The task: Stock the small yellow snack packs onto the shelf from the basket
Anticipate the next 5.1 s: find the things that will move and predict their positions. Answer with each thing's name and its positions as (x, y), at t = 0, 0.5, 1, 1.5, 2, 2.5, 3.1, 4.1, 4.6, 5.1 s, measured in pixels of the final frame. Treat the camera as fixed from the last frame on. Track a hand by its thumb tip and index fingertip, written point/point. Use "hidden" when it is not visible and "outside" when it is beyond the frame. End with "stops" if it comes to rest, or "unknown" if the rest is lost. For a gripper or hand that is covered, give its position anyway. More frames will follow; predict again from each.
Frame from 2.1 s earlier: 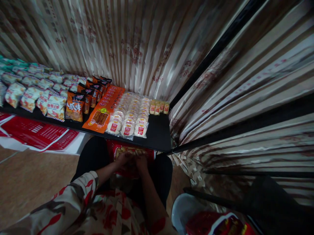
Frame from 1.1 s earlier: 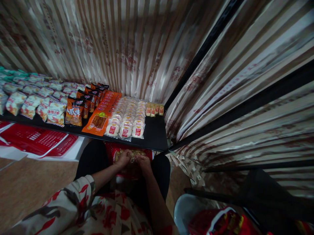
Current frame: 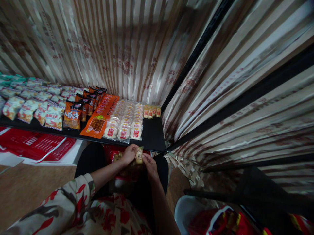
small yellow snack pack: (139, 156) (141, 153) (143, 150) (147, 149) (148, 147) (150, 146) (152, 138) (156, 131) (157, 127) (158, 122)
left hand: (137, 150)/(139, 150) (141, 147)/(141, 146) (142, 146)/(143, 144) (143, 143)/(143, 143) (146, 140)/(145, 143) (146, 145)/(146, 143) (149, 143)/(148, 141) (153, 134)/(155, 134) (154, 131)/(156, 130) (155, 125)/(155, 122)
right hand: (142, 156)/(142, 154) (145, 154)/(141, 154) (146, 154)/(144, 152) (148, 153)/(150, 148) (148, 153)/(152, 148) (149, 150)/(154, 142) (155, 141)/(155, 140) (154, 135)/(156, 133) unknown

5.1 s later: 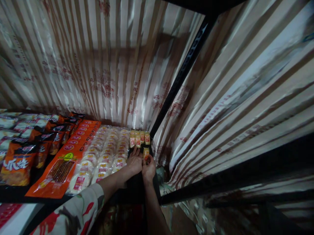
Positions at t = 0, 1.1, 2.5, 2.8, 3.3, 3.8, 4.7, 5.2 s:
small yellow snack pack: (146, 154) (144, 139) stops
left hand: (141, 161)/(142, 155) (137, 154)/(141, 148) (138, 154)/(141, 149) (138, 155)/(140, 148) (138, 154)/(141, 148) (138, 154)/(141, 150) (141, 165)/(143, 160) (140, 180)/(141, 173)
right hand: (145, 159)/(147, 155) (144, 144)/(146, 143) (144, 143)/(145, 139) (144, 143)/(145, 139) (144, 144)/(144, 141) (145, 147)/(143, 142) (147, 160)/(144, 155) (146, 173)/(143, 167)

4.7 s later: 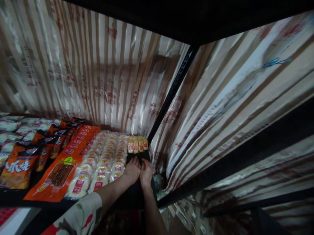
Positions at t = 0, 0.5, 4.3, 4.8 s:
left hand: (138, 169)/(140, 165) (137, 183)/(139, 177) (104, 211)/(107, 214) (102, 217)/(104, 215)
right hand: (144, 164)/(141, 159) (143, 176)/(140, 171) unknown

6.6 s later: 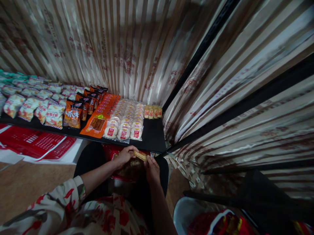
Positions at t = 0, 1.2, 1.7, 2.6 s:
small yellow snack pack: (140, 156) (143, 152) (146, 150) (152, 138)
left hand: (135, 155)/(138, 152) (139, 154)/(140, 149) (144, 156)/(146, 150) (151, 144)/(152, 139)
right hand: (147, 157)/(145, 157) (149, 150)/(150, 148) (150, 142)/(150, 140) (153, 143)/(154, 140)

